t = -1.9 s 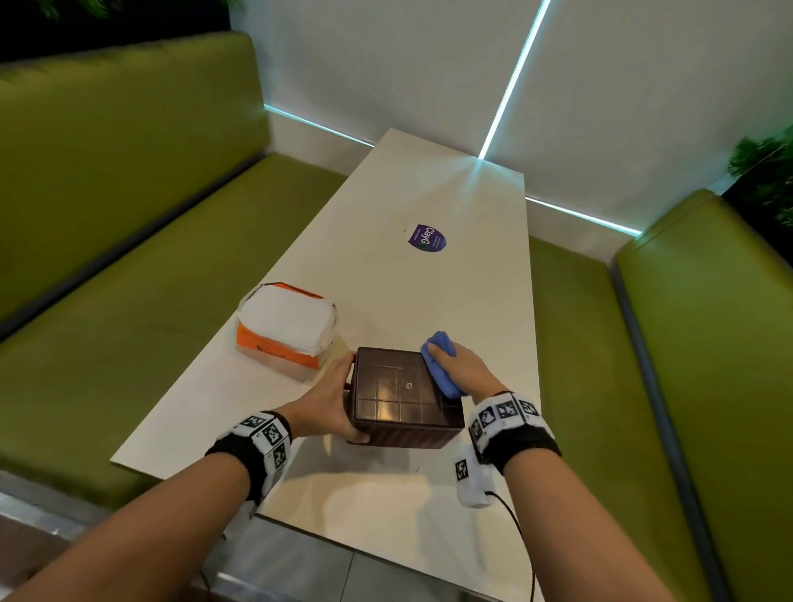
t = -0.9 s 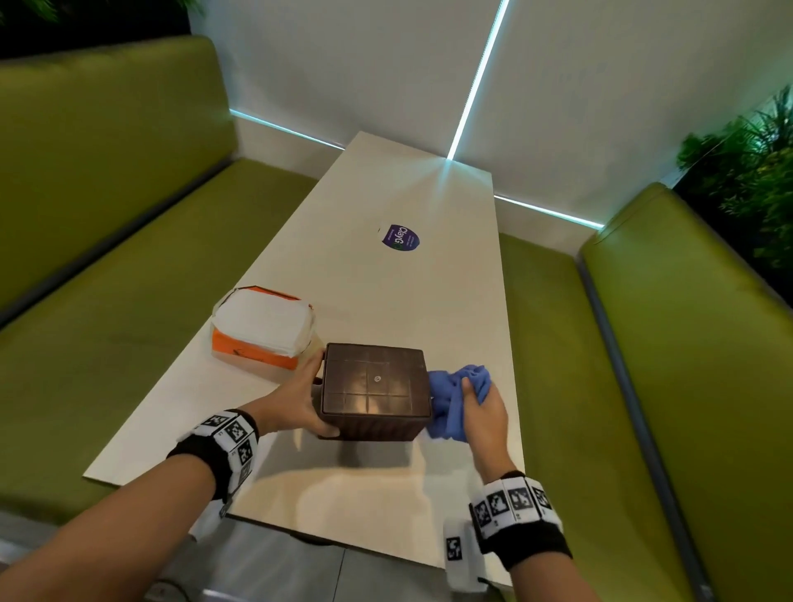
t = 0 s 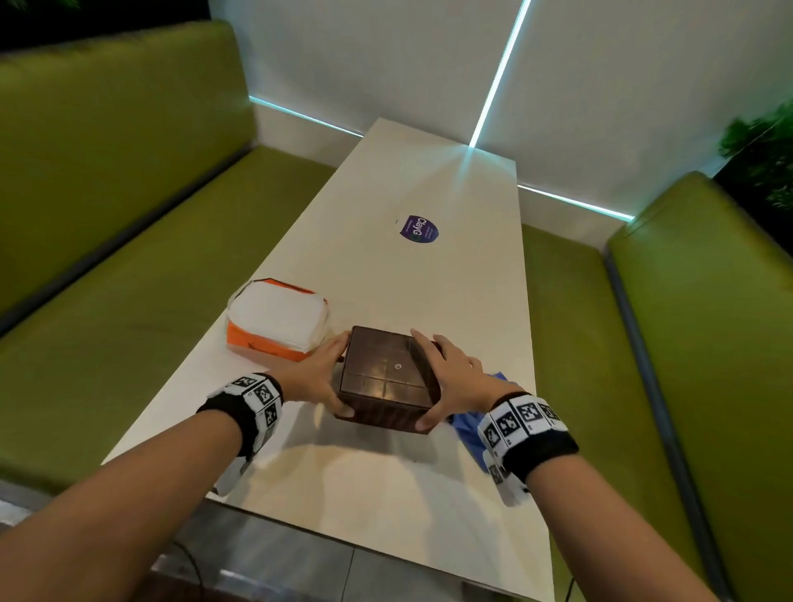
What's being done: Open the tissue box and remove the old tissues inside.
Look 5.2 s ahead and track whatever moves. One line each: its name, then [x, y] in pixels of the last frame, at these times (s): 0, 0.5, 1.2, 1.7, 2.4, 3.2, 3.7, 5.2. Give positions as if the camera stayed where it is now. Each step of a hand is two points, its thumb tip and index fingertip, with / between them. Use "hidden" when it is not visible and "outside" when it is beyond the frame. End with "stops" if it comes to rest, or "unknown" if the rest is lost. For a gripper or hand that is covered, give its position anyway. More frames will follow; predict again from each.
brown woven tissue box: [389, 390] [393, 382] [372, 370] stops
dark brown tissue box lid: [392, 367] [396, 356] [419, 341] [387, 484] [355, 487] stops
stack of white tissues: [278, 313] [278, 313] [278, 313] [278, 313] [278, 313] [278, 313] [268, 352] [265, 307]
left hand: [355, 413]/[353, 334] [358, 408]/[357, 326] [332, 412]/[329, 365] [302, 416]/[308, 382] [271, 381]/[283, 358] [264, 313]/[286, 297] [270, 355]/[281, 328] [259, 284]/[246, 267]
right hand: [419, 428]/[415, 330] [417, 417]/[417, 324] [457, 372]/[439, 349] [420, 446]/[417, 449] [394, 426]/[395, 413] [294, 354]/[289, 344] [287, 350]/[292, 325] [289, 283]/[304, 292]

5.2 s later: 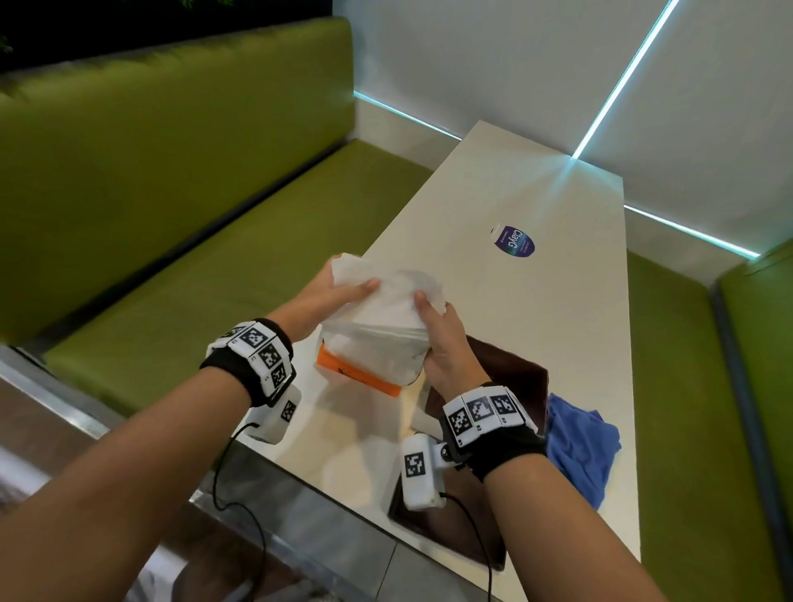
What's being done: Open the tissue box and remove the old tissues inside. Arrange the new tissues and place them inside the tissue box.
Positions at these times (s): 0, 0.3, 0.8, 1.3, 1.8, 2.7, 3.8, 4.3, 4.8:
stack of white tissues: [382, 308] [388, 294] [458, 310] [512, 380] [501, 388] stops
stack of white tissues: hidden [380, 354] [380, 354] [380, 354] [380, 354] [380, 354] [370, 365] [380, 342] [383, 314]
left hand: [376, 284]/[362, 265] [379, 272]/[361, 242] [438, 289]/[409, 255] [474, 363]/[487, 359] [475, 379]/[473, 357] [366, 317]/[380, 315] [365, 369]/[368, 363] [357, 342]/[359, 324] [365, 295]/[354, 260]
right hand: [407, 287]/[411, 295] [422, 290]/[407, 297] [487, 300]/[480, 294] [531, 383]/[536, 379] [520, 398]/[516, 395] [407, 343]/[394, 327] [380, 368]/[386, 336] [390, 349]/[402, 337] [400, 316]/[430, 300]

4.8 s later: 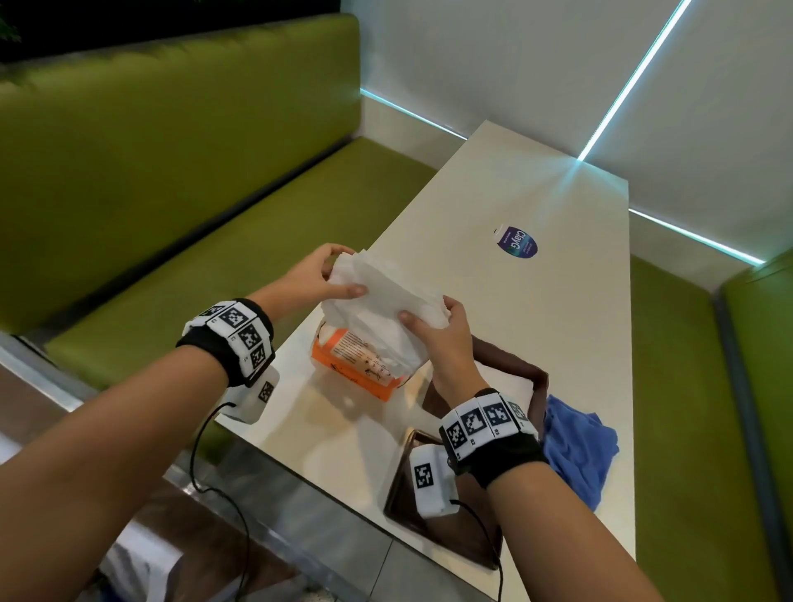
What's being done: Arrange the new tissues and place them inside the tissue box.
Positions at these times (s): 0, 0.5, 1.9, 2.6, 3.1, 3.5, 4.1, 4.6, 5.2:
stack of white tissues: [383, 310] [435, 319] [558, 355] [563, 317] [552, 343] [541, 349] [532, 355] [536, 400] [526, 404]
left hand: [366, 292]/[356, 257] [412, 279]/[398, 256] [471, 301]/[468, 305] [517, 292]/[489, 267] [492, 280]/[470, 265] [442, 276]/[441, 271] [497, 325]/[445, 264] [505, 366]/[485, 287] [483, 315]/[481, 303]
right hand: [400, 313]/[431, 298] [449, 300]/[459, 293] [550, 326]/[536, 317] [542, 334]/[511, 319] [549, 334]/[535, 324] [519, 356]/[560, 348] [510, 355]/[590, 343] [501, 359]/[520, 326] [508, 356]/[526, 326]

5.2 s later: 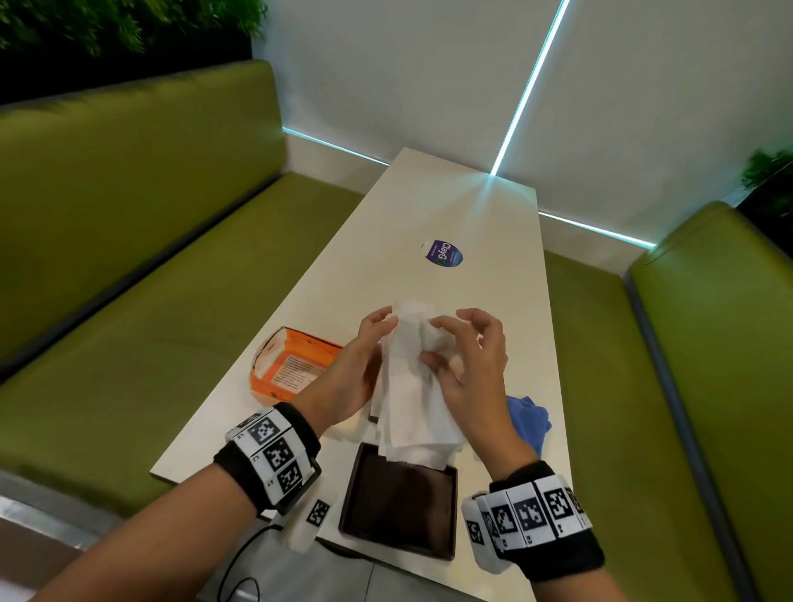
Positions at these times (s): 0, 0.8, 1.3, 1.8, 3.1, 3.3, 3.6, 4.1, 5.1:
stack of white tissues: [415, 384] [424, 378] [425, 390] [423, 393] [423, 361] [422, 352] [430, 305] [438, 344] [414, 392]
left hand: [398, 320]/[400, 310] [409, 328]/[416, 325] [406, 322]/[432, 341] [410, 337]/[431, 347] [417, 336]/[416, 327] [431, 323]/[403, 305] [436, 292]/[375, 262] [402, 296]/[382, 291] [366, 354]/[380, 355]
right hand: [427, 353]/[434, 323] [449, 351]/[456, 336] [442, 358]/[438, 347] [442, 363]/[440, 358] [456, 329]/[454, 333] [443, 332]/[431, 333] [468, 339]/[426, 330] [456, 340]/[473, 329] [446, 384]/[442, 363]

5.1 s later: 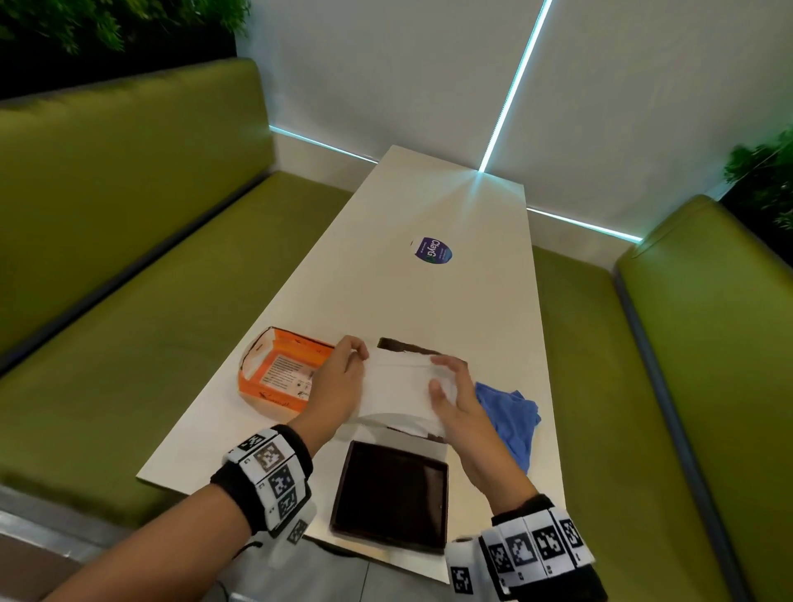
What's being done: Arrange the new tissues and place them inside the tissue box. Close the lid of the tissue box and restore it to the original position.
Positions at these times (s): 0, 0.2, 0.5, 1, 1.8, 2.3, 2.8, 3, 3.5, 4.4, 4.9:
dark brown tissue box lid: [390, 495] [390, 495] [390, 495] [390, 495] [390, 495] [390, 495] [390, 495] [390, 495] [391, 505] [424, 374] [421, 374]
stack of white tissues: [403, 389] [404, 401] [427, 366] [420, 379] [421, 380] [423, 381] [422, 381] [419, 380] [419, 380] hidden hidden
left hand: [354, 352]/[368, 352] [368, 370]/[381, 370] [406, 360]/[409, 327] [389, 377]/[396, 346] [386, 383]/[398, 379] [381, 377]/[394, 370] [366, 379]/[382, 374] [374, 384]/[407, 368] [316, 595]/[335, 545] [387, 344]/[381, 324] [384, 343]/[379, 327]
right hand: [434, 381]/[429, 360] [428, 410]/[421, 382] [442, 384]/[464, 334] [428, 399]/[446, 352] [449, 405]/[430, 368] [450, 404]/[444, 379] [452, 407]/[449, 390] [448, 400]/[446, 374] [428, 588]/[431, 539] [467, 358]/[464, 372] [457, 359]/[469, 366]

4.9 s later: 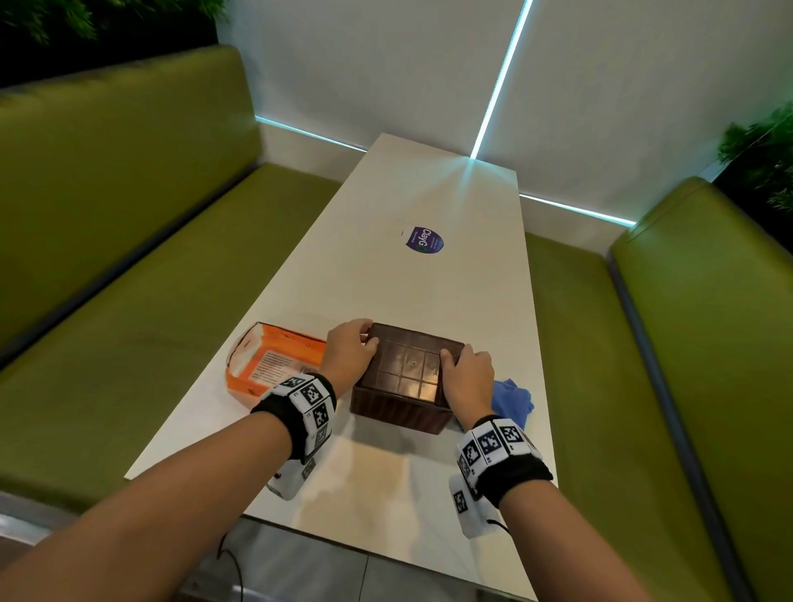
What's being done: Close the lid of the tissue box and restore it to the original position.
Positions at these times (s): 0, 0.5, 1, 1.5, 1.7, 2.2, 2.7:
brown woven tissue box: [408, 389] [408, 387] [406, 381] [416, 379] [429, 402] [417, 388] [403, 381]
dark brown tissue box lid: [411, 365] [413, 366] [410, 367] [426, 384] hidden hidden hidden
left hand: [374, 336]/[368, 319] [397, 352]/[375, 351] [391, 342]/[378, 368] [405, 379]/[366, 321] [408, 445]/[414, 350] [398, 424]/[389, 353] [366, 392]/[371, 354]
right hand: [447, 349]/[461, 356] [428, 353]/[434, 366] [435, 350]/[430, 365] [493, 344]/[441, 364] [492, 355]/[438, 387] [456, 382]/[444, 370] [436, 381]/[443, 362]

